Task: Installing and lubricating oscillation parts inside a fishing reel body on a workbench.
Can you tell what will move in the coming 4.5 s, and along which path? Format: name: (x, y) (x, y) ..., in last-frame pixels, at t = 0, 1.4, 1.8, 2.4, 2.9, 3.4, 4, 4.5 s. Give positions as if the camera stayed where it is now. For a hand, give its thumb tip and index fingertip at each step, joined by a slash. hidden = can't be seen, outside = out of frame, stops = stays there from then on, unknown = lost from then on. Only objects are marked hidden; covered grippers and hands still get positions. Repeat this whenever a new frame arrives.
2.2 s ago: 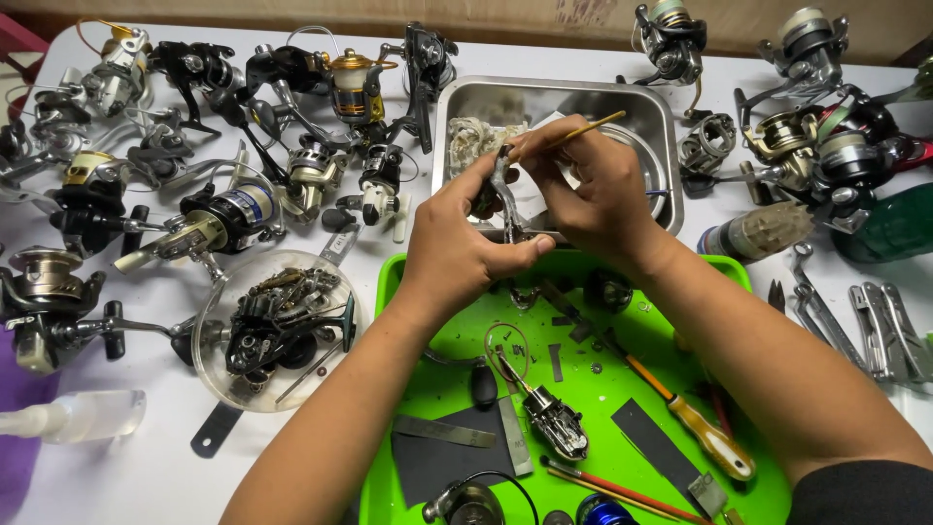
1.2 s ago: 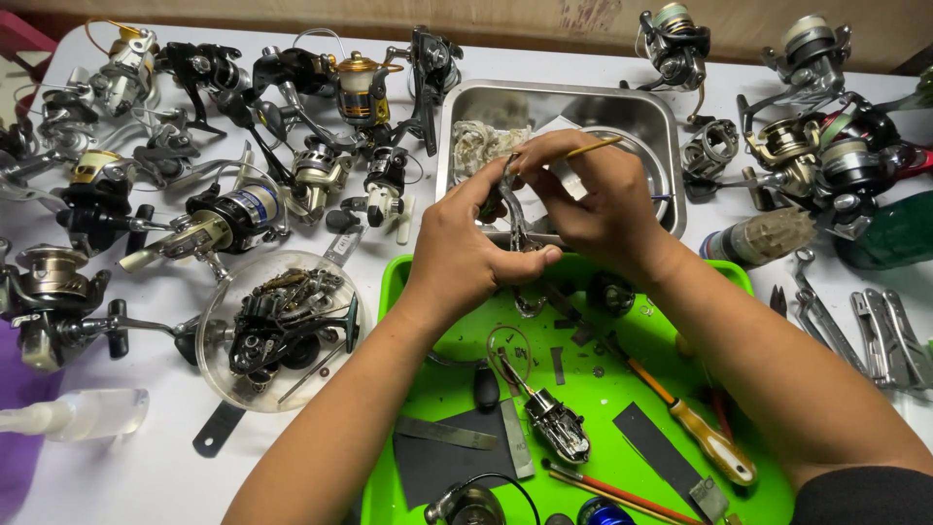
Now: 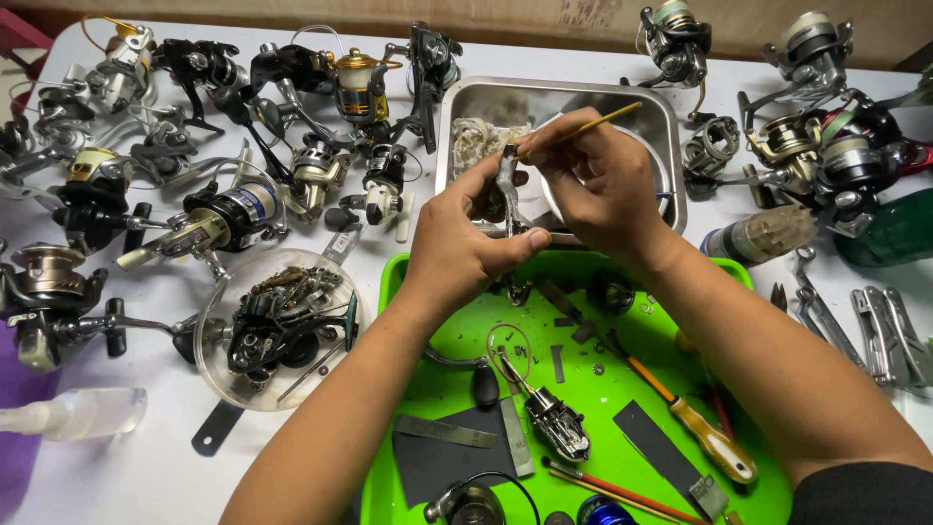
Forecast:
thin yellow-handled brush: (580, 130) (577, 135) (577, 134) (574, 137) (568, 145) (569, 149) stops
right hand: (533, 147)/(536, 150) (528, 161)/(530, 163) (532, 160)/(534, 161) (531, 155)/(533, 157) (526, 166)/(528, 166) (527, 164)/(527, 167) stops

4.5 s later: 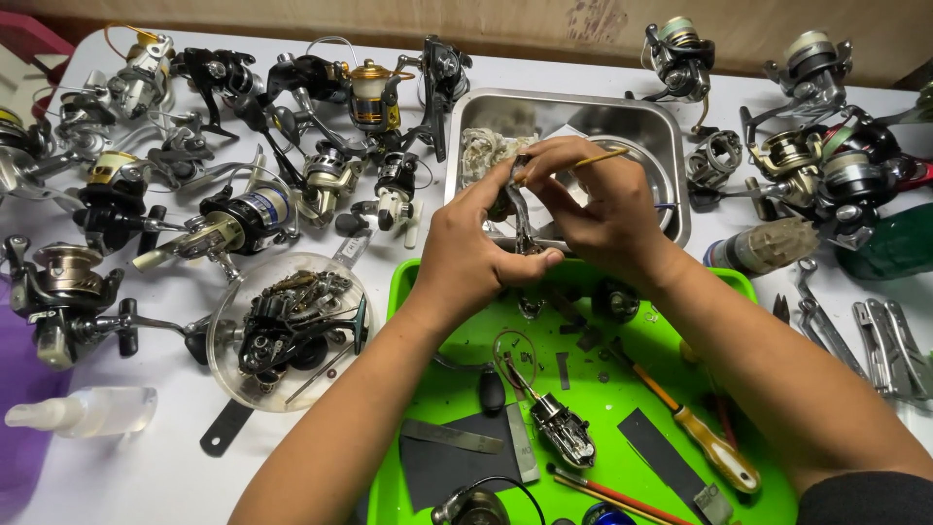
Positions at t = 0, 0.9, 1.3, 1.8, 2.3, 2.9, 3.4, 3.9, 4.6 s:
silver fishing reel body frame: (522, 220) (518, 214) (517, 217) (511, 206) (506, 207) (517, 197) (535, 175) (517, 182) (516, 179)
thin yellow-handled brush: (579, 163) (583, 163) (580, 164) (595, 138) (570, 168) (557, 228) stops
thin blue-handled brush: (663, 206) (663, 206) (663, 206) hidden hidden (610, 209) (629, 214) (585, 158) (569, 142)
left hand: (556, 259)/(512, 157) (548, 247)/(513, 159) (547, 240)/(514, 163) (554, 234)/(484, 132) (550, 232)/(483, 139) (558, 223)/(503, 139) (580, 201)/(518, 106) (558, 203)/(494, 134) (559, 209)/(482, 139)
right hand: (530, 176)/(533, 181) (533, 173)/(537, 181) (533, 175)/(537, 183) (554, 151)/(552, 152) (541, 181)/(540, 172) (626, 215)/(638, 207) (645, 218)/(655, 228) (604, 167)/(603, 157) (590, 154)/(582, 150)

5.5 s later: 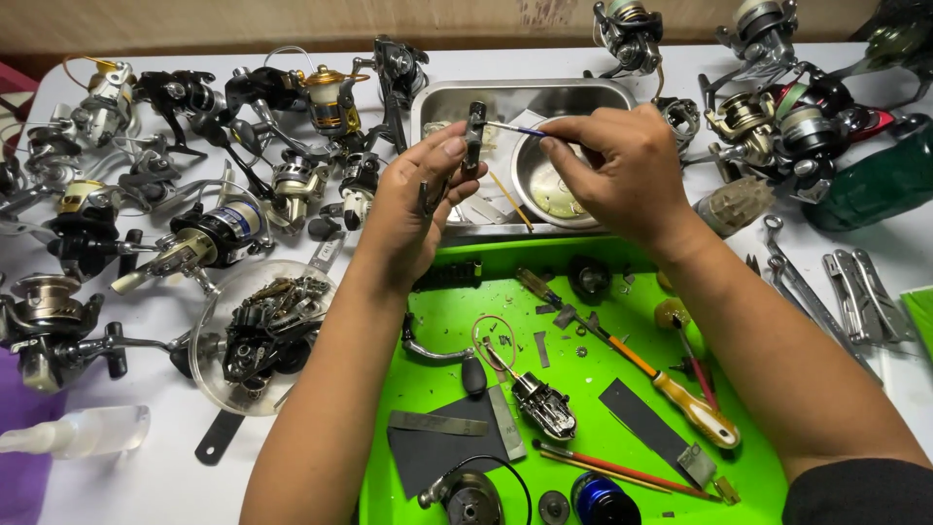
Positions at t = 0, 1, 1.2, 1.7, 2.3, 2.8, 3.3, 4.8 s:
silver fishing reel body frame: (458, 157) (463, 161) (469, 161) (482, 170) (486, 170) (457, 156) (448, 160) (414, 134)
thin blue-handled brush: (534, 133) (590, 185) (586, 141) (533, 128) (526, 138) (530, 138) (526, 147) (594, 202)
left hand: (458, 146)/(466, 128) (503, 192)/(431, 116) (507, 192)/(435, 114) (517, 205)/(472, 118) (521, 205)/(473, 122) (447, 141)/(469, 124) (437, 132)/(466, 123) (464, 147)/(373, 87)
right hand: (549, 141)/(540, 133) (601, 176)/(604, 180) (592, 144)/(592, 142) (554, 140)/(543, 128) (548, 143)/(537, 138) (554, 148)/(539, 140) (553, 150)/(538, 150) (556, 131)/(512, 91)

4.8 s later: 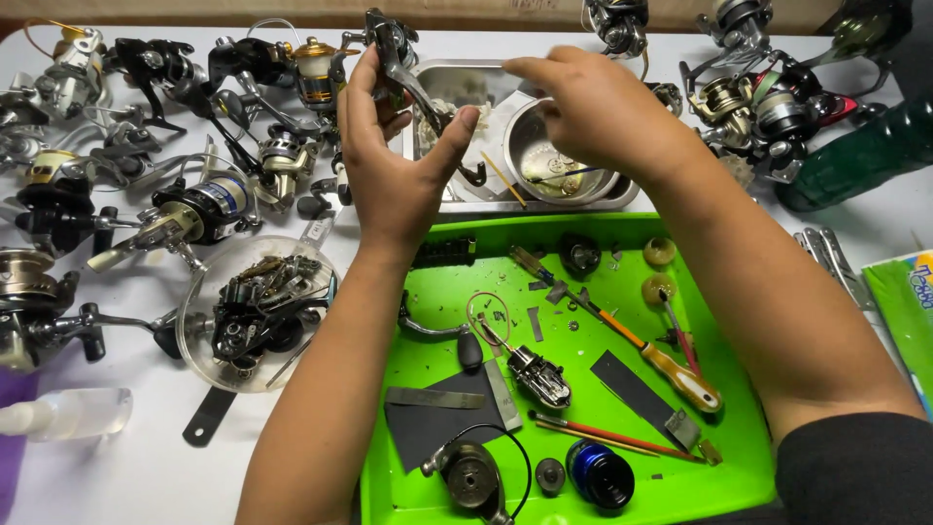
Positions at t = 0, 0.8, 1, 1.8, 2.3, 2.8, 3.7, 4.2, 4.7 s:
silver fishing reel body frame: (418, 99) (513, 135) (522, 158) (514, 203) (529, 216) (532, 221) (538, 223) (539, 229) (536, 230)
left hand: (470, 112)/(376, 50) (559, 141)/(488, 96) (575, 189)/(507, 89) (551, 239)/(497, 150) (566, 254)/(514, 160) (569, 258)/(520, 157) (572, 257)/(515, 143) (579, 271)/(515, 144) (571, 271)/(511, 139)
right hand: (551, 106)/(508, 65) (573, 272)/(569, 263) (552, 319)/(540, 295) (582, 252)/(569, 240) (541, 175)/(539, 141) (528, 174)/(535, 130) (538, 174)/(528, 154) (532, 177)/(526, 165) (535, 180)/(528, 167)

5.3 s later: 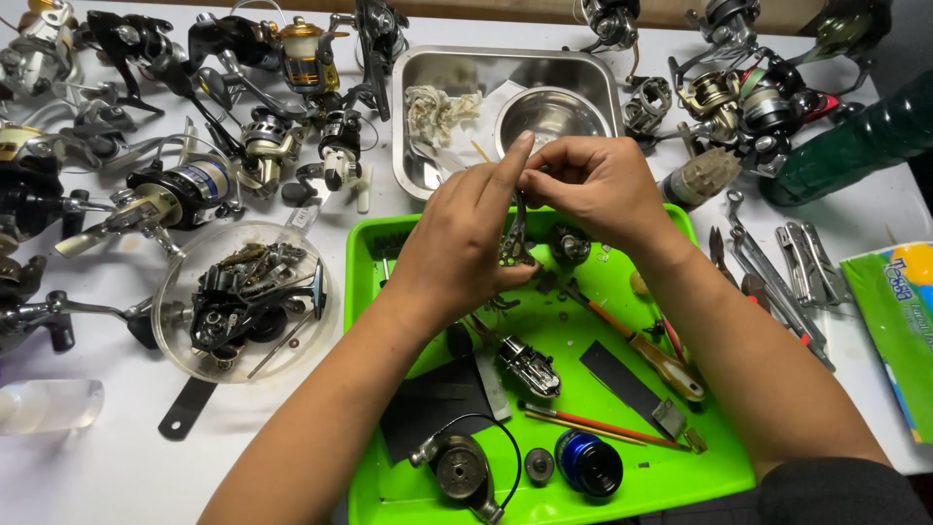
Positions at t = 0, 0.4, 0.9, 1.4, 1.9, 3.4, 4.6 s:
silver fishing reel body frame: (518, 229) (518, 184) (506, 189) (509, 191) (507, 189) (502, 190) (510, 210)
left hand: (531, 274)/(523, 138) (533, 227)/(516, 158) (515, 204)/(515, 181) (513, 205)/(519, 185) (511, 204)/(514, 184) (504, 202)/(506, 180) (510, 226)/(513, 208)
right hand: (520, 177)/(521, 173) (564, 132)/(563, 130) (540, 143)/(542, 150) (547, 154)/(544, 148) (548, 159)/(542, 147) (540, 154)/(527, 152) (533, 172)/(517, 169)

